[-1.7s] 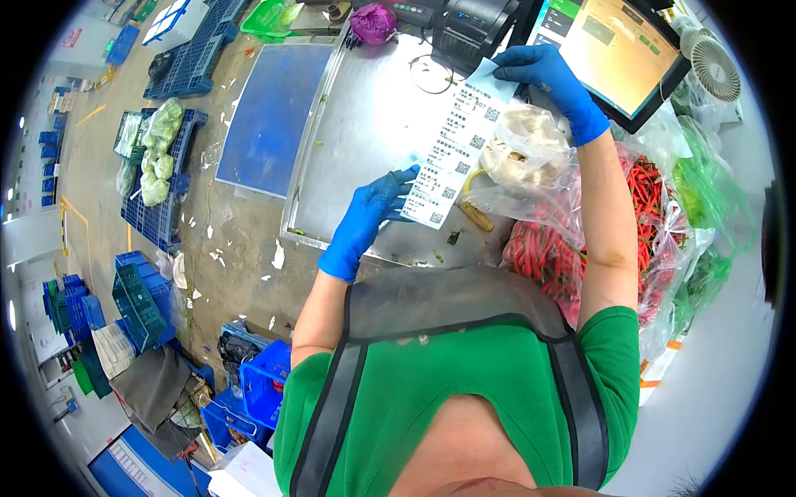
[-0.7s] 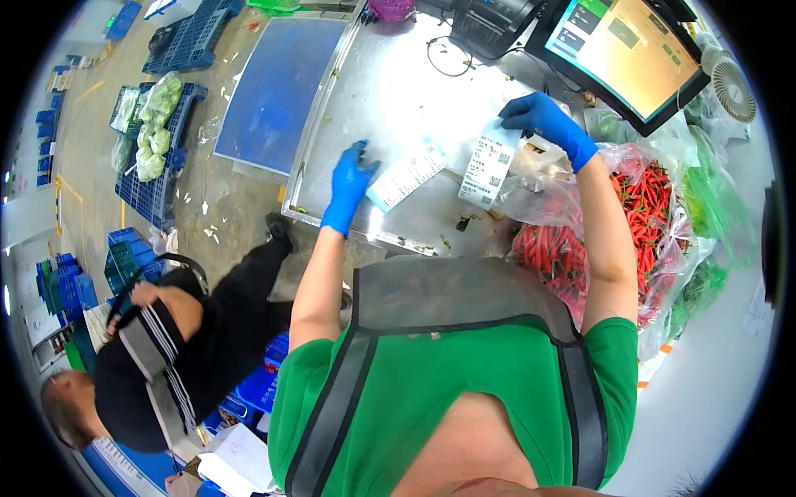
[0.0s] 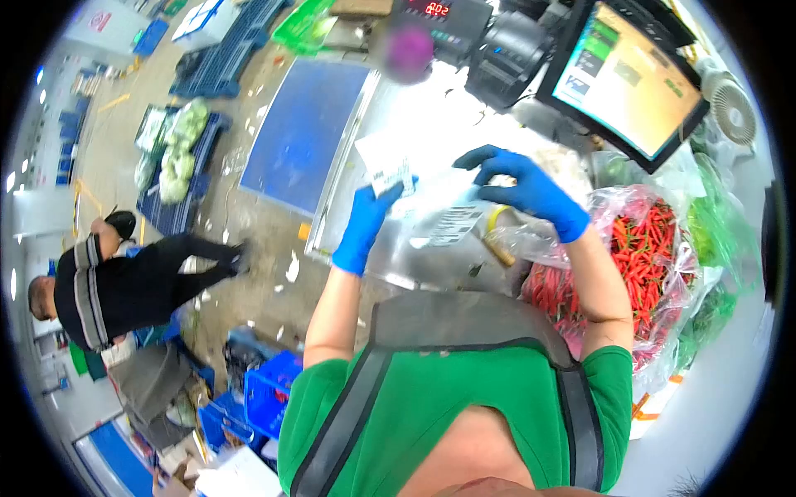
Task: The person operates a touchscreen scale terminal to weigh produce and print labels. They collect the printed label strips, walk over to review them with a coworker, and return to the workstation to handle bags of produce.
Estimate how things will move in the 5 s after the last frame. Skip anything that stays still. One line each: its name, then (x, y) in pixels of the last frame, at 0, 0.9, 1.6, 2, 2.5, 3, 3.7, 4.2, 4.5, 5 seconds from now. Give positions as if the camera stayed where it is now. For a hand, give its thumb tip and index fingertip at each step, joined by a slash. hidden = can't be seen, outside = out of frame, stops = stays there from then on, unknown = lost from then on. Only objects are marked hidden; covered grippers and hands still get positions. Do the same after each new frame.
printed label strips with blue backing: (423, 196) (428, 184) (431, 152) (456, 170) (418, 191) (415, 202) (433, 181) stops
left hand: (404, 193)/(405, 185) (425, 163)/(418, 153) (435, 144)/(443, 129) (456, 163)/(455, 148) (417, 179)/(416, 171) (415, 182)/(413, 180) (439, 165)/(420, 135) stops
right hand: (480, 202)/(479, 193) (451, 201)/(448, 194) (496, 180)/(495, 174) (547, 132)/(544, 119) (588, 127)/(585, 114) (574, 172)/(571, 156) (592, 122)/(586, 105) (584, 157)/(579, 141) (627, 125)/(631, 109) (635, 118)/(643, 98)

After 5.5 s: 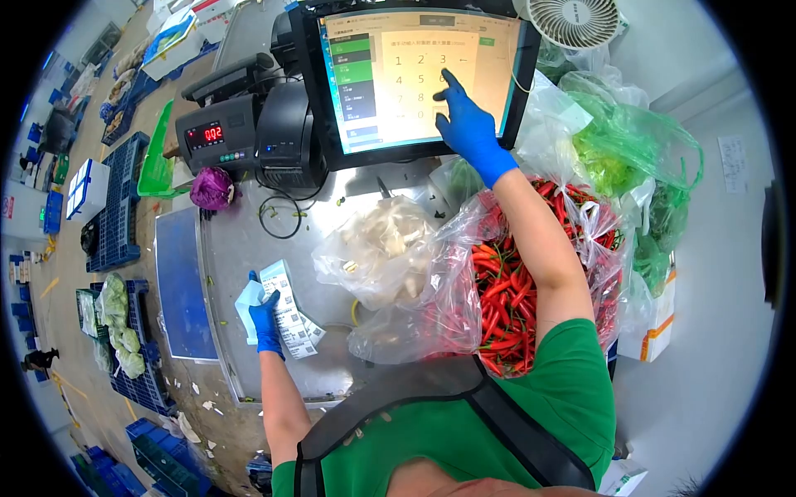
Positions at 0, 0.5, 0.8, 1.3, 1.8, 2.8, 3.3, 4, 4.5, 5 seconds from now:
right hand: (440, 121)/(442, 101) (442, 162)/(440, 142) (390, 173)/(376, 150) (384, 165)/(379, 155) (382, 160)/(378, 149) (436, 151)/(435, 136) (392, 160)/(385, 152) (411, 153)/(399, 134) (418, 144)/(412, 124) (435, 110)/(435, 93)

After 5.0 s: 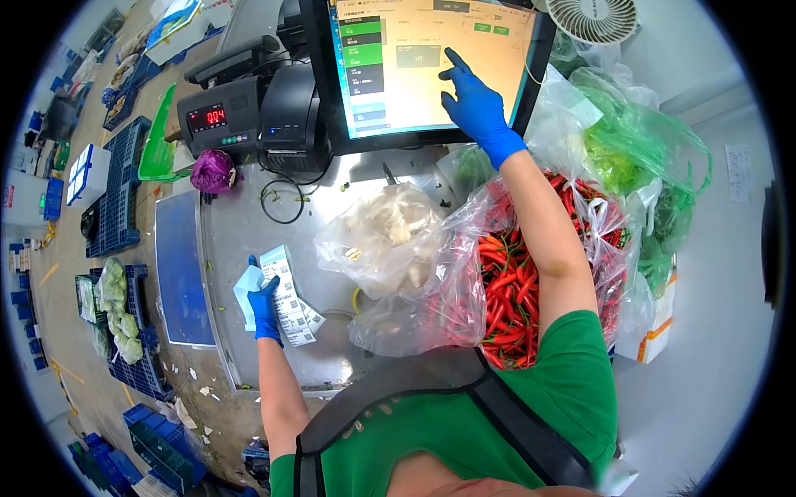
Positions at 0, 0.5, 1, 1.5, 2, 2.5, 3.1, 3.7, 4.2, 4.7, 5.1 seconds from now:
right hand: (446, 96)/(447, 79) (452, 96)/(453, 74) (470, 145)/(472, 131) (405, 162)/(390, 131) (381, 145)/(373, 117) (383, 138)/(376, 118) (382, 130)/(377, 110) (373, 126)/(366, 106) (387, 143)/(382, 126) (392, 144)/(384, 126) (451, 133)/(449, 116)

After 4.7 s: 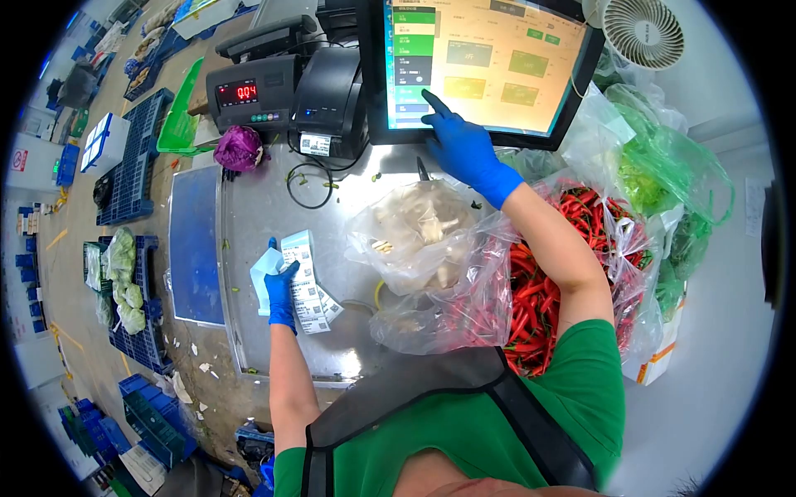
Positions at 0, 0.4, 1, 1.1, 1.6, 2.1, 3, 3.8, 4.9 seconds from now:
right hand: (435, 140)/(430, 120) (495, 136)/(495, 118) (490, 131)/(491, 115) (489, 124)/(490, 106) (482, 133)/(484, 114) (495, 159)/(495, 134) (498, 132)/(498, 108) (493, 105)/(509, 61) (477, 133)/(482, 115)

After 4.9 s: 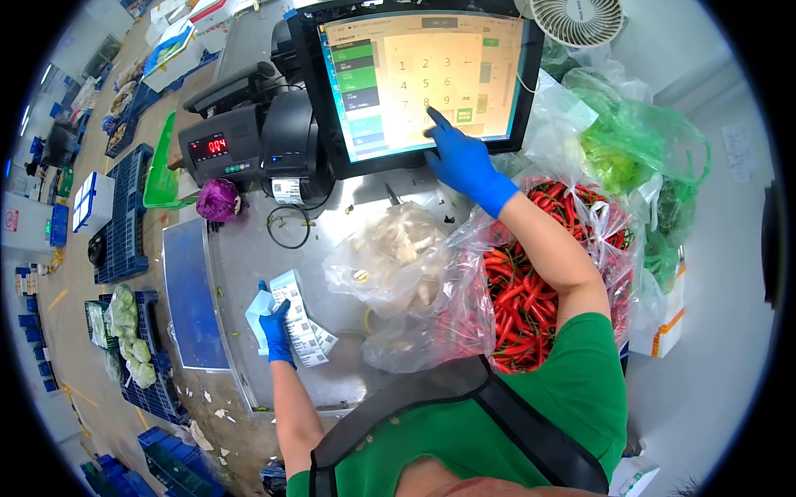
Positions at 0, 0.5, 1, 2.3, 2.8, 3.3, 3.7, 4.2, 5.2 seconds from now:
right hand: (431, 151)/(432, 133) (439, 166)/(434, 141) (420, 165)/(407, 130) (439, 147)/(435, 121) (438, 140)/(435, 112) (446, 127)/(444, 103) (428, 120)/(427, 98) (431, 149)/(428, 127) (326, 275)/(307, 262)

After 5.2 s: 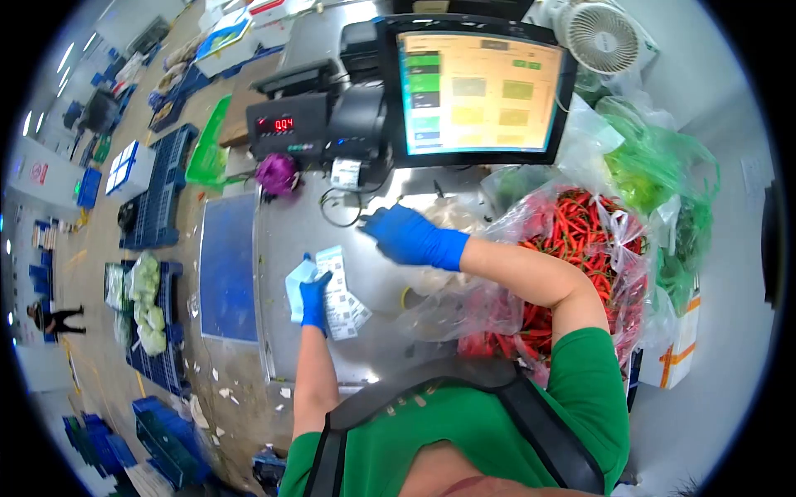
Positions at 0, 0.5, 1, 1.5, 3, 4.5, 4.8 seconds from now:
printed label strips with blue backing: (333, 292) (315, 280) (320, 237) (333, 216) (333, 234) (336, 250) (336, 250)
left hand: (332, 275)/(310, 257) (303, 266)/(306, 258) (304, 220)/(310, 212) (321, 202)/(324, 192) (322, 224)/(323, 214) (323, 240)/(325, 232) (325, 241)/(327, 233)
right hand: (381, 241)/(366, 227) (410, 275)/(401, 252) (425, 233)/(422, 209) (433, 150)/(428, 129) (438, 151)/(433, 133) (528, 81)/(526, 71) (499, 75)/(499, 58)

